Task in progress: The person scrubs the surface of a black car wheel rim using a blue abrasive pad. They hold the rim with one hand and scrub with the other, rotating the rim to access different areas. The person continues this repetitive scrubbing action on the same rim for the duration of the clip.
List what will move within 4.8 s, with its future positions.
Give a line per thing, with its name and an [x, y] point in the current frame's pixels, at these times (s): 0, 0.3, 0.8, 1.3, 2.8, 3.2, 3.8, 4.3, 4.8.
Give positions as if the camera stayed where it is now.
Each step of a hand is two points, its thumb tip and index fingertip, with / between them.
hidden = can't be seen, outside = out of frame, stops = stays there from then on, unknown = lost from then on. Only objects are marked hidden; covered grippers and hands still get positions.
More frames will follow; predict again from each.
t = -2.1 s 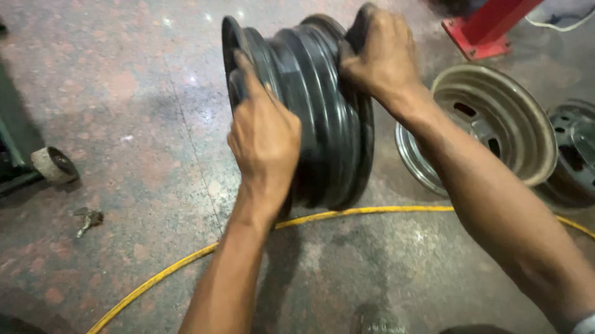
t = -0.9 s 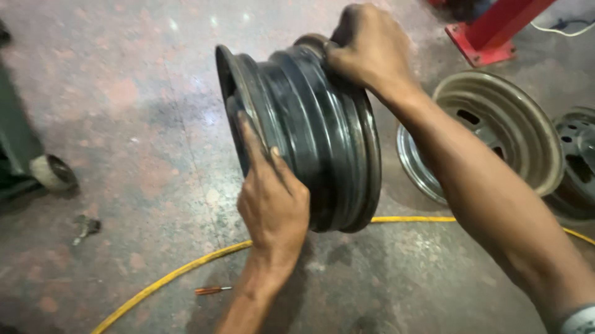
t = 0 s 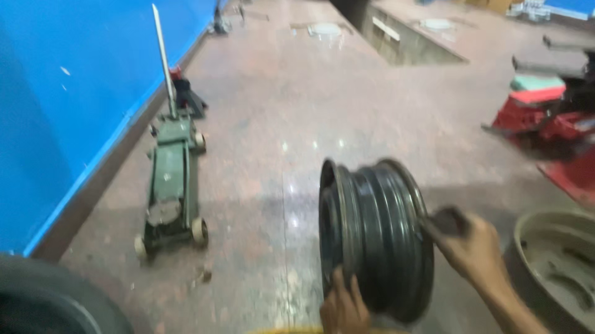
blue-backed abrasive pad: [444, 223] [428, 241] [450, 267] [435, 239] [428, 265] [431, 253] [420, 213] [407, 198] [433, 251]
left hand: [352, 276]/[337, 258] [351, 255]/[335, 242] [361, 249]/[344, 240] [354, 232]/[336, 215] [350, 244]/[332, 225] [349, 245]/[330, 225] [347, 239]/[329, 220] [350, 261]/[335, 247] [347, 236]/[330, 230]
right hand: [423, 221]/[436, 214] [419, 241]/[432, 236] [434, 256]/[447, 258] [422, 233]/[433, 234] [422, 244]/[424, 242] [419, 233]/[421, 233] [411, 212]/[415, 212] [404, 191]/[406, 186] [417, 237]/[422, 235]

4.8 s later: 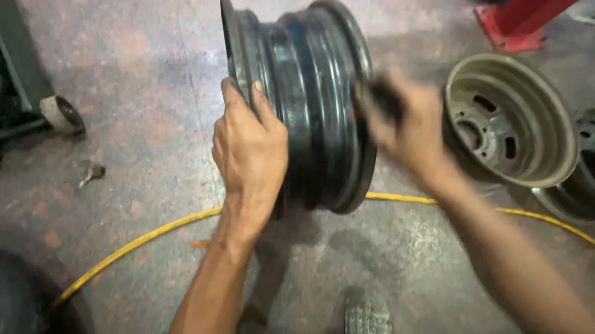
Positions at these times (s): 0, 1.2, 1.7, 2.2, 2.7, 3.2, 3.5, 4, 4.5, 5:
black steel wheel rim: [301, 105] [305, 119] [310, 119] [304, 105] [302, 104] [273, 102] [279, 110] [296, 98] [305, 105] [307, 96]
blue-backed abrasive pad: [376, 102] [369, 107] [364, 69] [356, 37] [405, 12] [409, 174] [373, 201] [378, 194] [405, 136] [411, 134]
left hand: [259, 92]/[235, 85] [257, 118]/[232, 113] [262, 131]/[239, 126] [257, 79]/[236, 75] [259, 72]/[244, 75] [330, 123]/[312, 74] [314, 95]/[317, 64] [359, 87]/[326, 50] [373, 139]/[352, 79] [349, 181]/[344, 128]
right hand: [358, 85]/[363, 82] [356, 84]/[352, 82] [354, 57]/[350, 62] [353, 33]/[345, 43] outside/[408, 7] [405, 174]/[415, 163] [374, 206]/[380, 192] [384, 193]/[382, 181] [410, 140]/[418, 119] [412, 133]/[427, 114]

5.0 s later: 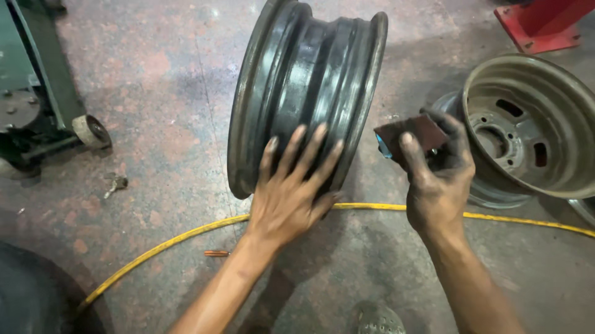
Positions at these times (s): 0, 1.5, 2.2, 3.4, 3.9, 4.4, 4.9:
black steel wheel rim: [305, 104] [322, 104] [318, 98] [321, 100] [315, 115] [310, 112] [312, 111]
blue-backed abrasive pad: [409, 138] [382, 69] [383, 97] [379, 43] [390, 129] [376, 49] [387, 95]
left hand: [348, 186]/[342, 134] [276, 44]/[249, 23] [272, 49]/[245, 29] [273, 64]/[245, 44] [272, 105]/[244, 83] [277, 111]/[249, 86] [269, 121]/[243, 93]
right hand: [410, 138]/[425, 118] [386, 75]/[361, 83] [387, 93]/[363, 101] [384, 53]/[363, 55] [376, 104]/[378, 109] [365, 64]/[372, 56] [392, 64]/[378, 51]

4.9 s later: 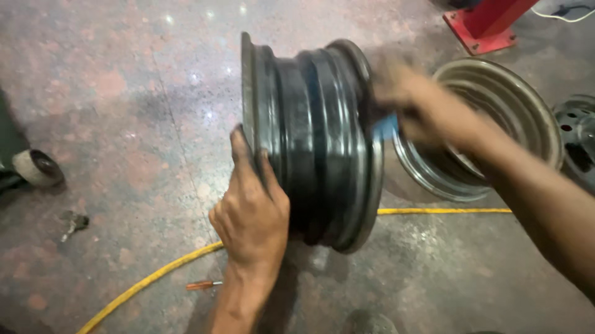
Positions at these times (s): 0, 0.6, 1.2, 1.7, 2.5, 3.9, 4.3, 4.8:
black steel wheel rim: [312, 144] [318, 148] [318, 125] [321, 120] [322, 133] [313, 127] [317, 134] [314, 135]
blue-backed abrasive pad: [381, 119] [374, 81] [416, 172] [436, 131] [378, 72] [387, 83] [401, 131] [384, 75]
left hand: [268, 158]/[237, 131] [267, 146]/[241, 121] [273, 71]/[244, 49] [309, 123]/[260, 87] [300, 120]/[261, 78] [299, 108]/[256, 77] [297, 103]/[253, 72] [301, 115]/[254, 83]
right hand: [383, 88]/[369, 75] [378, 100]/[364, 101] [426, 176]/[401, 157] [426, 128]/[435, 111] [382, 101]/[396, 67] [381, 100]/[394, 72] [391, 121]/[403, 102] [384, 89]/[400, 73]

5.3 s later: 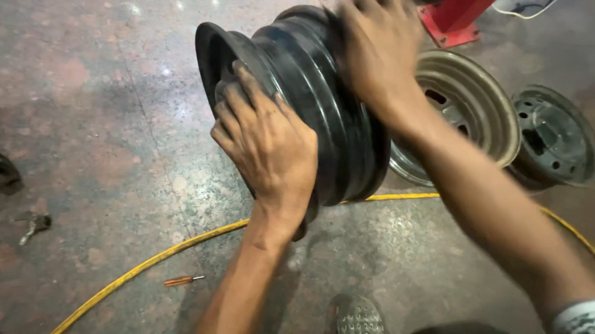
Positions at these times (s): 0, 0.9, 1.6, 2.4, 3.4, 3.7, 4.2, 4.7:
black steel wheel rim: [296, 116] [296, 100] [306, 104] [306, 101] [312, 124] [308, 118] [299, 113] [293, 109]
blue-backed abrasive pad: [337, 32] [376, 108] [389, 157] hidden [336, 38] [350, 93] [336, 58] [336, 77]
left hand: [286, 99]/[238, 66] [261, 54]/[222, 19] [263, 54]/[225, 21] [271, 53]/[218, 20] [274, 117]/[253, 113] [268, 100]/[240, 91] [261, 64]/[231, 53] [252, 41]/[227, 38]
right hand: [356, 52]/[355, 24] [362, 95]/[378, 74] [372, 137]/[385, 124] outside/[431, 16] [330, 59]/[332, 37] [351, 118]/[346, 91] [351, 101]/[344, 69] [347, 113]/[346, 82]

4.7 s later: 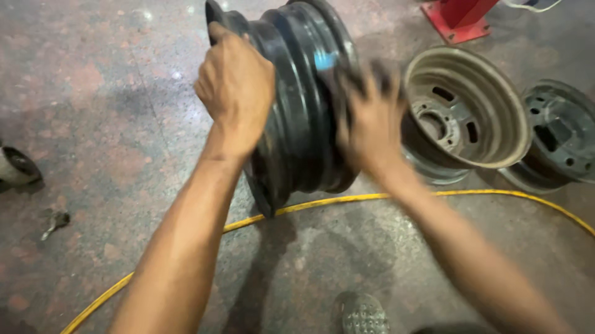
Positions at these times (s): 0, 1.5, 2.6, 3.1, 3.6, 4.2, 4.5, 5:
black steel wheel rim: [290, 104] [292, 88] [296, 98] [294, 92] [295, 93] [292, 92] [291, 77] [295, 102]
blue-backed abrasive pad: [333, 71] [320, 27] [336, 52] [345, 117] [333, 40] [341, 67] [319, 3] [342, 69]
left hand: [247, 38]/[224, 37] [272, 126]/[244, 108] [254, 53]/[223, 40] [253, 40]/[216, 23] [256, 52]/[222, 36] [255, 54]/[217, 35] [269, 105]/[235, 80] [270, 121]/[241, 101]
right hand: [345, 107]/[342, 75] [330, 42]/[326, 20] [343, 87]/[338, 65] [349, 129]/[345, 106] [339, 64]/[333, 48] [349, 85]/[345, 69] outside/[321, 3] [345, 92]/[337, 67]

